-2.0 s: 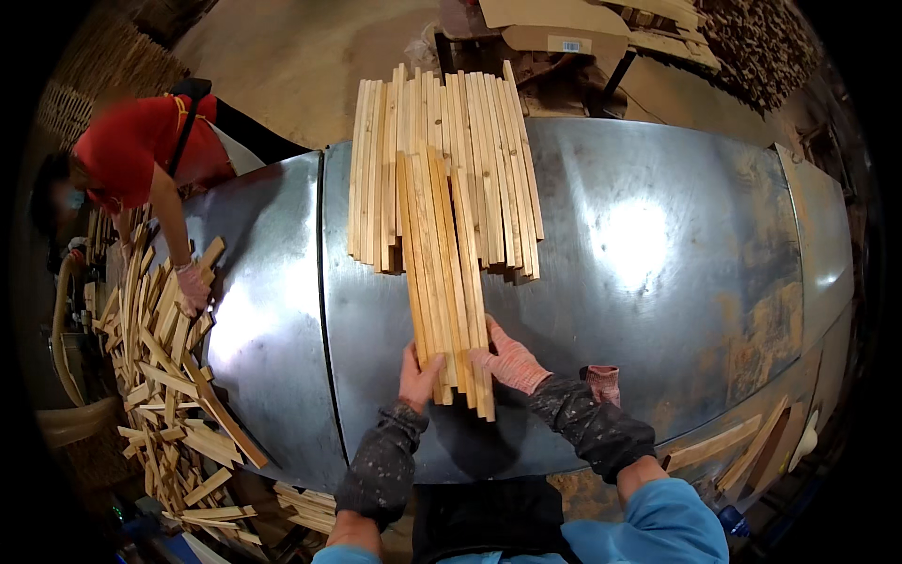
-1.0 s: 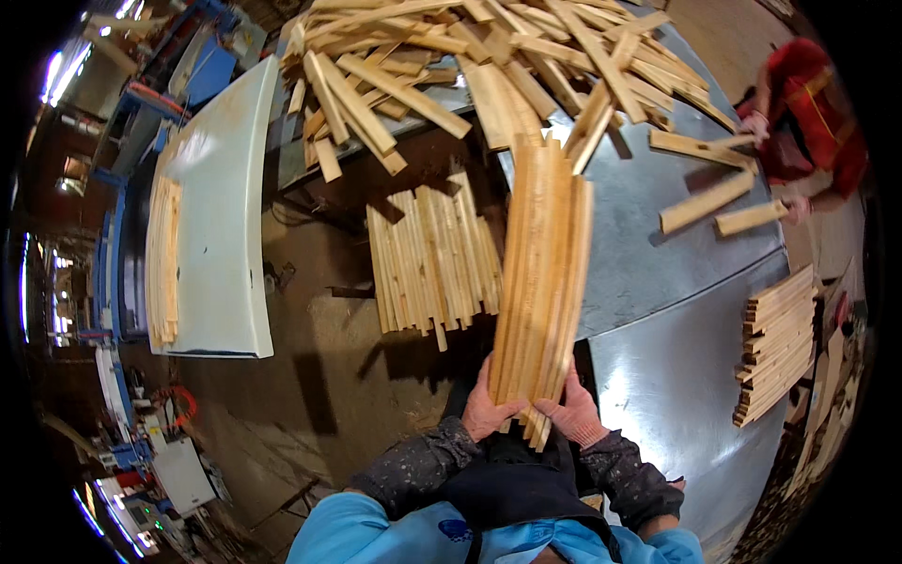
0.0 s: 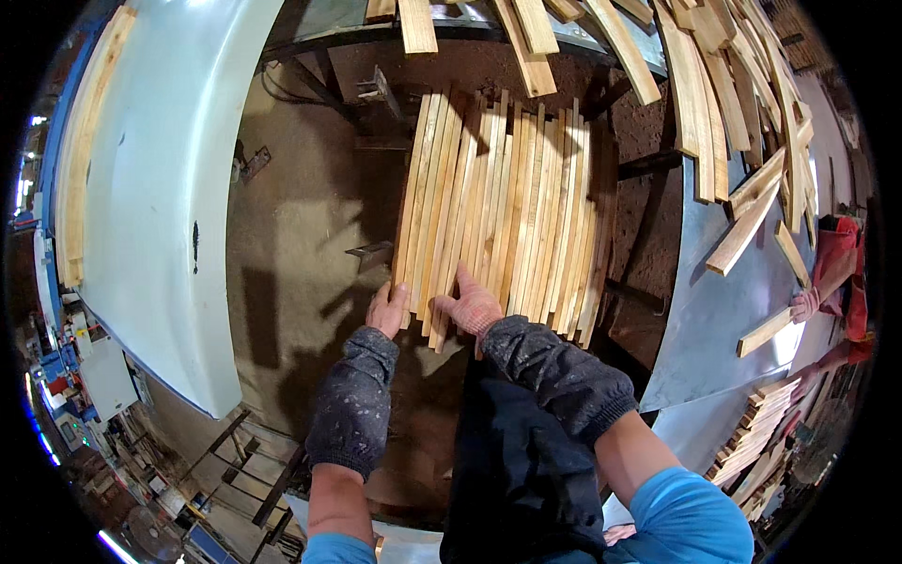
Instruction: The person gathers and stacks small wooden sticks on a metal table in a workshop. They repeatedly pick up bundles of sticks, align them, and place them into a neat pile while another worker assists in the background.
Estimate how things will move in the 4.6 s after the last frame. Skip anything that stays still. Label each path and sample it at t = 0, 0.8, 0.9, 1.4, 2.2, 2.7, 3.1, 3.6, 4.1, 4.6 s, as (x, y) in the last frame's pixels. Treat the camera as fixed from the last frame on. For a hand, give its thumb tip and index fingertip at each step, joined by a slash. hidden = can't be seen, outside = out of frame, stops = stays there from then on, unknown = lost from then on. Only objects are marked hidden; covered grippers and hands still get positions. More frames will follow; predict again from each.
bundle of orange-tinted wooden sticks: (438, 211) (434, 207) (431, 203) (490, 235) (522, 292) stops
single flat wooden stick: hidden hidden hidden hidden hidden hidden (749, 419) (755, 437) (669, 450) (720, 373)
left hand: (408, 289)/(385, 281) (438, 282)/(400, 256) (428, 278)/(401, 260) (375, 274)/(382, 275) (533, 390)/(532, 378) (690, 450)/(691, 435) (720, 431)/(717, 419) (733, 446)/(732, 439) (615, 501)/(611, 492) (629, 475)/(627, 466)
right hand: (438, 300)/(466, 265) (441, 270)/(475, 234) (435, 272)/(466, 235) (431, 353)/(438, 322) (618, 488)/(623, 485) (604, 529)/(614, 532) (652, 511)/(656, 510) (688, 489)/(688, 488) (659, 484)/(658, 470) (651, 468)/(652, 457)

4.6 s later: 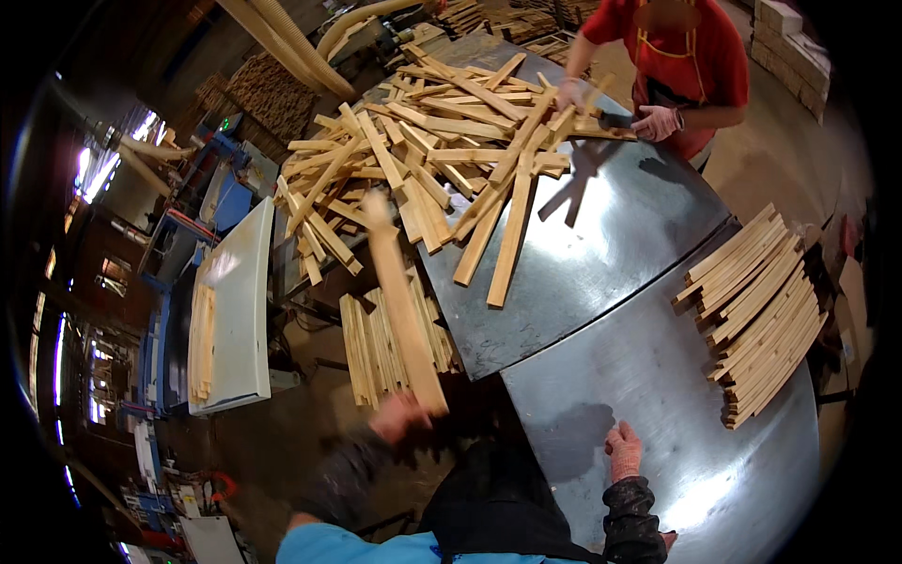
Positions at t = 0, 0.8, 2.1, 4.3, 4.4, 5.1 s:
wide batch of pale wooden sticks: (758, 313) (758, 313) (755, 316) (608, 424) stops
single curved brownish wooden stick: hidden hidden hidden (614, 493) (621, 506) outside
left hand: (420, 398)/(430, 398) (604, 393)/(603, 385) (702, 292)/(696, 273) (466, 478)/(487, 468) (470, 475)/(490, 464) (506, 369)/(511, 348)
right hand: (610, 433)/(613, 423) (661, 458)/(668, 453) (758, 382)/(759, 394) (514, 486)/(535, 487) (520, 505)/(538, 505) (582, 543)/(603, 550)

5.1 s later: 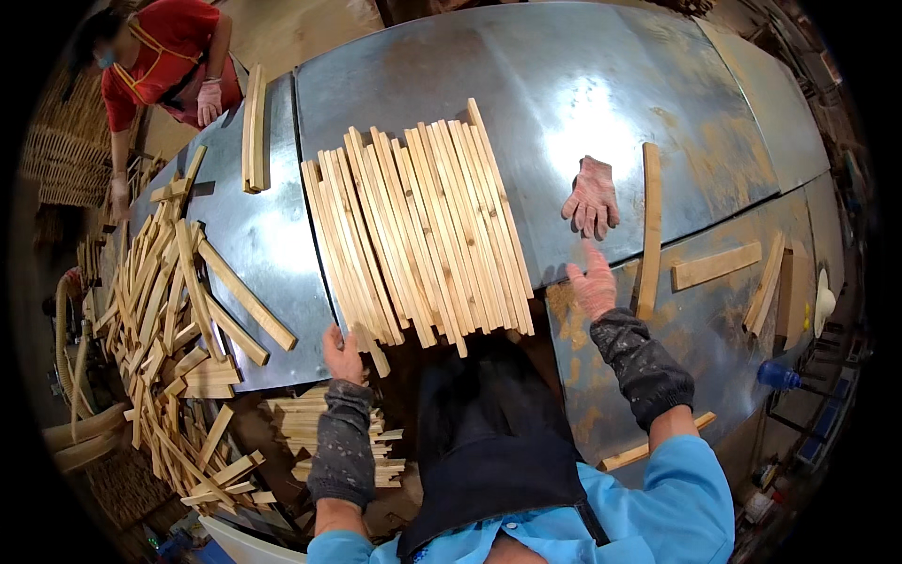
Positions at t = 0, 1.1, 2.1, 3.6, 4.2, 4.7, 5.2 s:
wide batch of pale wooden sticks: (417, 233) (416, 231) (331, 260) (289, 533) outside outside outside
left hand: (350, 333)/(335, 324) (361, 282)/(345, 258) (349, 316)/(312, 318) outside outside unknown
right hand: (571, 266)/(587, 243) (488, 243)/(504, 213) (405, 213)/(394, 205) (276, 434)/(264, 427) outside outside outside

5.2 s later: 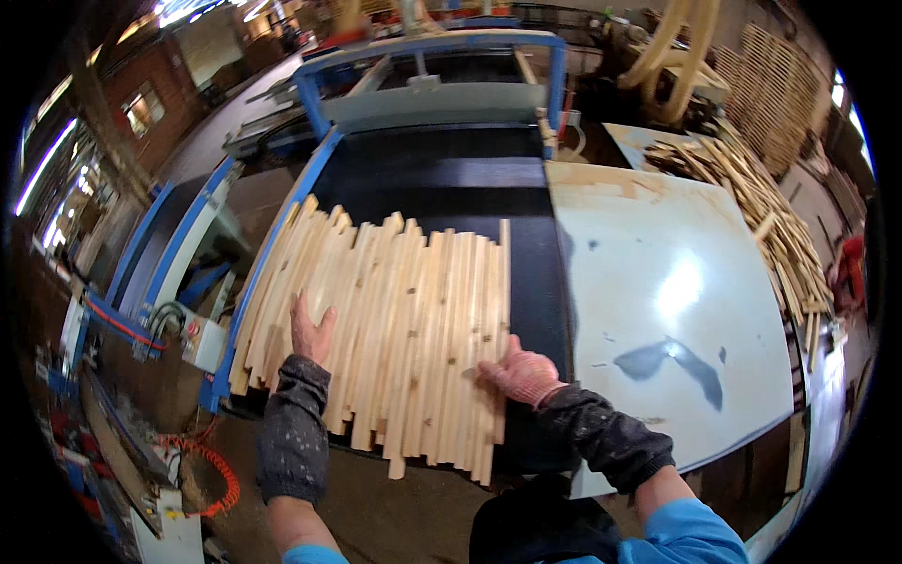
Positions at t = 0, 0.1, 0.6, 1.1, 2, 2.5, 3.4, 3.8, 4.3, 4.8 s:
wide batch of pale wooden sticks: (416, 338) (414, 336) (403, 325) stops
left hand: (331, 312)/(303, 291) (366, 310)/(346, 286) (553, 429)/(567, 415) (641, 522)/(651, 515) (742, 490)/(742, 486) (781, 489)/(777, 484) (816, 422)/(812, 419) (819, 406)/(814, 399) (850, 361)/(852, 334) (858, 349)/(862, 322)
right hand: (484, 372)/(496, 351) (482, 382)/(507, 349) (587, 514)/(597, 494) outside/(610, 557) (731, 535)/(727, 531) (786, 514)/(779, 517) (807, 472)/(806, 471) (836, 416)/(832, 423) stops

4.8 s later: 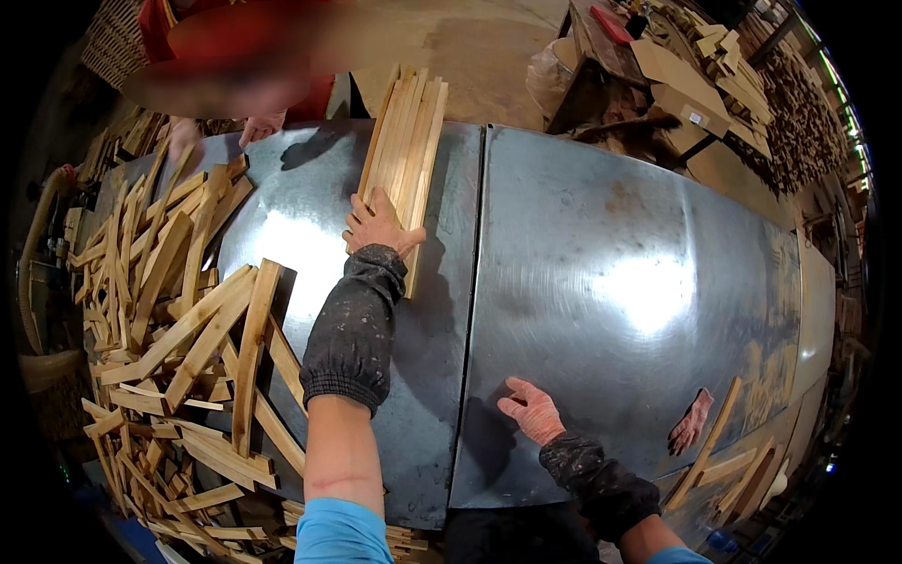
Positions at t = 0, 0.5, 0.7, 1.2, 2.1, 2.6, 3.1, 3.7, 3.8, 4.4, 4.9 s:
narrow bundle of pale wooden sticks: (400, 169) (456, 275) (497, 326) (548, 370) (546, 376) (562, 456) (458, 559) outside outside outside outside
left hand: (419, 239)/(375, 189) (482, 359)/(436, 313) (517, 408)/(480, 373) (521, 428)/(510, 408) (533, 416)/(510, 385) (556, 502)/(526, 462) outside outside outside outside outside
right hand: (501, 403)/(511, 382) (505, 394)/(511, 375) (521, 394)/(524, 374) (566, 421)/(567, 398) (560, 402)/(568, 387) (580, 469)/(582, 449) outside/(487, 552) outside outside outside unknown

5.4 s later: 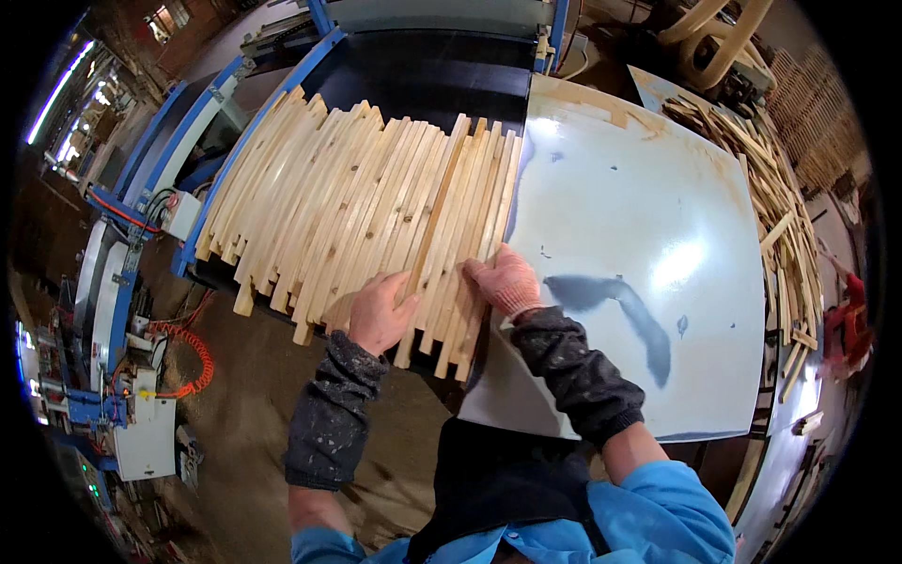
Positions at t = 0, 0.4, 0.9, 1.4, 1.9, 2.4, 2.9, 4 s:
single pale wooden stick: hidden hidden hidden (496, 251) (497, 251) (552, 278) (538, 269) (538, 269)
left hand: (414, 296)/(405, 270) (392, 306)/(386, 278) (401, 320)/(391, 281) (401, 336)/(405, 290) (403, 330)/(412, 288) (404, 332)/(414, 289) (397, 337)/(409, 292) (374, 365)/(368, 305)
right hand: (468, 263)/(494, 262) (477, 272)/(495, 260) (475, 269)/(491, 262) (462, 377)/(495, 332) (484, 358)/(522, 321) (517, 382)/(551, 351) (485, 198)/(498, 171) (441, 134)/(444, 120)

